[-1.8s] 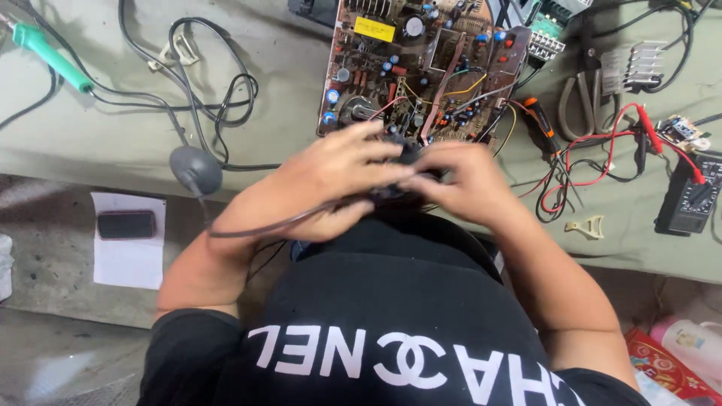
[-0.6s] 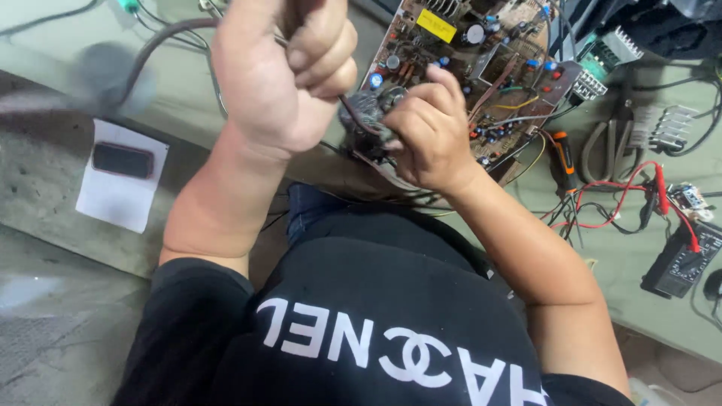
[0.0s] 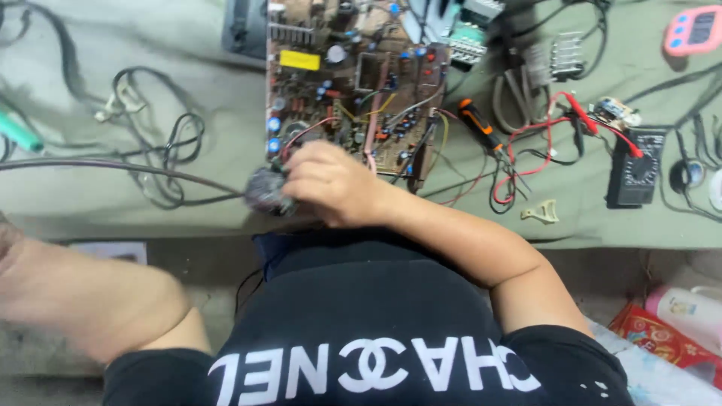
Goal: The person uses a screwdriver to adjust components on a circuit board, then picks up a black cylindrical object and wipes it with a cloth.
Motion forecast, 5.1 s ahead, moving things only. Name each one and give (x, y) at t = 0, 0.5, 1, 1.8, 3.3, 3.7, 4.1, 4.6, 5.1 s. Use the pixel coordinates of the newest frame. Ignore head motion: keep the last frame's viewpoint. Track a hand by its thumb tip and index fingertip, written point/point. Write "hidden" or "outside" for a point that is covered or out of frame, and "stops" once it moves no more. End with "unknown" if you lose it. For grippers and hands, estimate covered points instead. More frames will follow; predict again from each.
black rubber anode cap with cable: hidden hidden (311, 29) (354, 138) (370, 133) (334, 103) (291, 106) (371, 175) hidden
dark frayed cloth rag: (269, 189) (272, 171) (451, 77) (371, 150) (372, 173) (367, 185) (356, 182) (391, 123) (373, 165)
right hand: (294, 200)/(289, 187) (291, 159)/(274, 143) (511, 74)/(484, 75) (354, 149)/(359, 90) (370, 154)/(364, 104) unknown

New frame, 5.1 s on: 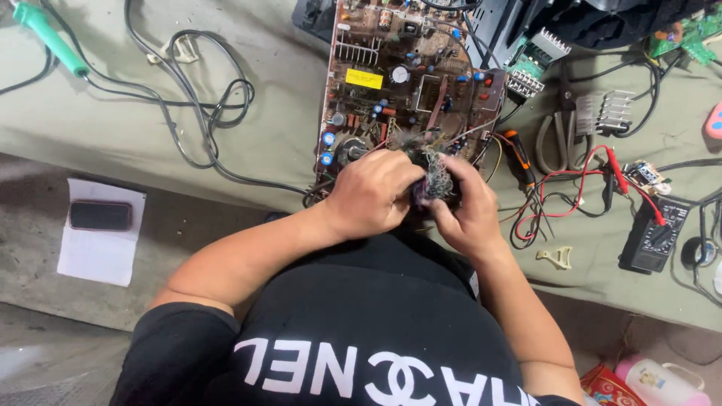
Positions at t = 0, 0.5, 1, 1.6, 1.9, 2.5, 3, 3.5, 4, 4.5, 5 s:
black rubber anode cap with cable: hidden hidden hidden hidden hidden (435, 145) (478, 149) (474, 148) (468, 153) (446, 118) (452, 144)
dark frayed cloth rag: (431, 175) (443, 242) (469, 257) (523, 244) (605, 170) (491, 128) (587, 125) (573, 116) (647, 75) (523, 135) (536, 150)
left hand: (409, 189)/(422, 177) (424, 257)/(427, 254) (419, 271)/(427, 243) (432, 237)/(449, 233) (479, 156)/(484, 140) (438, 116)/(452, 143) (453, 134)/(473, 153) (463, 170)/(468, 140) (454, 172)/(464, 151) (437, 132)/(442, 114) (458, 172)/(449, 148)
right hand: (428, 199)/(446, 161) (441, 250)/(455, 206) (466, 253)/(474, 244) (468, 224)/(496, 216) (542, 163)/(545, 139) (469, 132)/(469, 119) (571, 126)/(571, 113) (543, 131)/(555, 118) (634, 97)/(664, 83) (471, 132)/(476, 125) (461, 153)/(458, 136)

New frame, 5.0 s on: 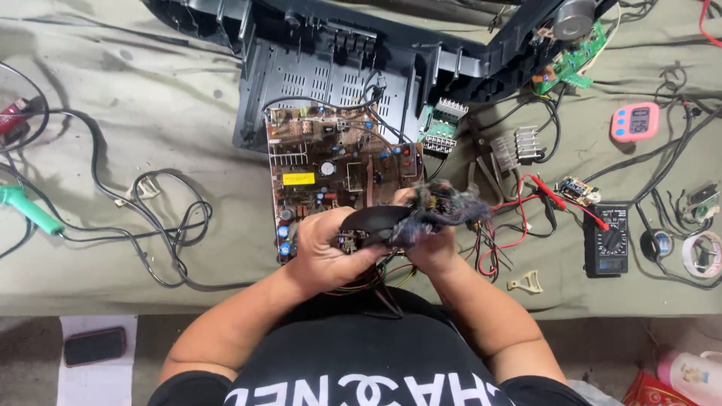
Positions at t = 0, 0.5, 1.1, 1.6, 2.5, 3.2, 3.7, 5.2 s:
black rubber anode cap with cable: (377, 220) (326, 185) (339, 206) (348, 222) (370, 223) (373, 219) hidden hidden
dark frayed cloth rag: (440, 212) (437, 204) (379, 190) (380, 219) (397, 215) (407, 211) (361, 220) (368, 204)
left hand: (382, 246)/(368, 229) (320, 194)/(327, 196) (357, 216)/(362, 200) (355, 233)/(348, 229) (363, 233)/(362, 229) (373, 227)/(378, 216) (360, 215)/(359, 169) (411, 265)/(386, 211)
right hand: (390, 222)/(387, 207) (402, 202)/(412, 186) (364, 208)/(370, 155) (355, 236)/(360, 186) (369, 219)/(366, 199) (379, 214)/(375, 197) (369, 258)/(375, 182) (375, 219)/(369, 180)

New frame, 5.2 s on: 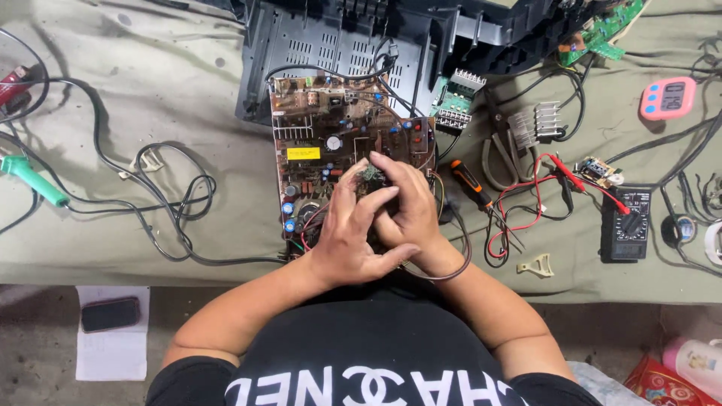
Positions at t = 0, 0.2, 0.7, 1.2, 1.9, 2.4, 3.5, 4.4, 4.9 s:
black rubber anode cap with cable: hidden hidden (515, 218) (614, 112) (379, 199) (359, 181) (384, 201) (373, 191) (363, 206)
dark frayed cloth rag: (373, 183) (406, 167) (406, 191) (505, 199) (383, 292) (449, 197) (432, 198) (461, 160) (381, 191)
left hand: (416, 247)/(392, 190) (408, 261)/(405, 245) (395, 244)/(409, 241) (419, 242)/(415, 245) (366, 209)/(393, 191) (354, 194)/(353, 208) (376, 207)/(364, 223) (382, 209)/(377, 206) (383, 225)/(373, 223)
right hand: (380, 199)/(375, 157) (406, 176)/(398, 145) (392, 208)/(385, 160) (530, 129)/(500, 129) (351, 263)/(378, 276) (479, 164)/(444, 160) (417, 189)/(416, 177) (445, 152)/(445, 138) (385, 192)/(363, 177)

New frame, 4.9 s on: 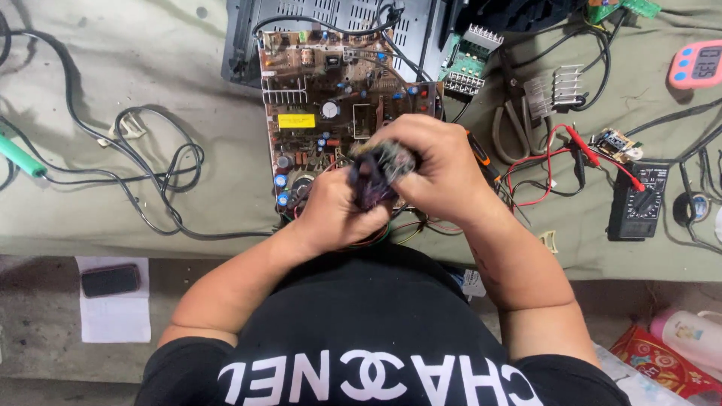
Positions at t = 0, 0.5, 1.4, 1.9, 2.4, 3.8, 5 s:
black rubber anode cap with cable: (363, 183) (369, 191) (363, 164) (341, 138) (358, 155) (369, 176) (355, 178)
dark frayed cloth rag: (384, 169) (400, 168) (479, 137) (440, 156) (445, 160) (439, 192) (427, 191)
left hand: (384, 204)/(374, 201) (391, 211)/(380, 208) (371, 185)/(375, 147) (348, 154)/(351, 143) (372, 173)/(350, 131) (365, 161)/(374, 150) (333, 166)/(338, 172)
right hand: (388, 170)/(364, 153) (378, 158)/(380, 142) (475, 121)/(503, 74) (406, 154)/(419, 137) (412, 170)/(408, 135) (388, 172)/(386, 163) (380, 185)/(382, 176)

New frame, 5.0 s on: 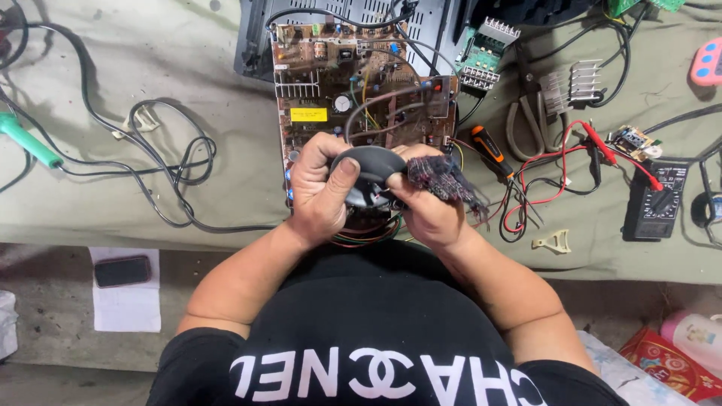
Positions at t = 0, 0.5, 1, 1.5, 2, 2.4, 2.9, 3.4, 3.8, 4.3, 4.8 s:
black rubber anode cap with cable: (369, 169) (374, 166) (378, 167) (362, 151) (370, 160) (364, 170) (380, 173) (402, 186) (391, 181) (381, 152) (379, 156)
dark frayed cloth rag: (442, 183) (442, 160) (456, 150) (402, 181) (411, 185) (409, 187) (410, 198) (428, 201) (436, 213) (424, 181) (413, 183)
left hand: (347, 156)/(352, 162) (341, 140)/(351, 134) (368, 154)/(384, 142) (347, 155)/(342, 126) (380, 187)/(379, 147) (359, 187)/(372, 146) (354, 202)/(392, 146) (404, 217)/(423, 158) (384, 162)/(415, 139) (377, 156)/(371, 102) (351, 153)/(369, 154)
right hand: (395, 176)/(397, 167) (400, 165)/(398, 153) (409, 147)/(392, 146) (386, 168)/(406, 155) (401, 171)/(399, 162) (383, 188)/(393, 173) (381, 189)/(376, 187) (404, 194)/(399, 192) (418, 197)/(412, 200) (402, 165)/(407, 146) (405, 159)/(395, 155)

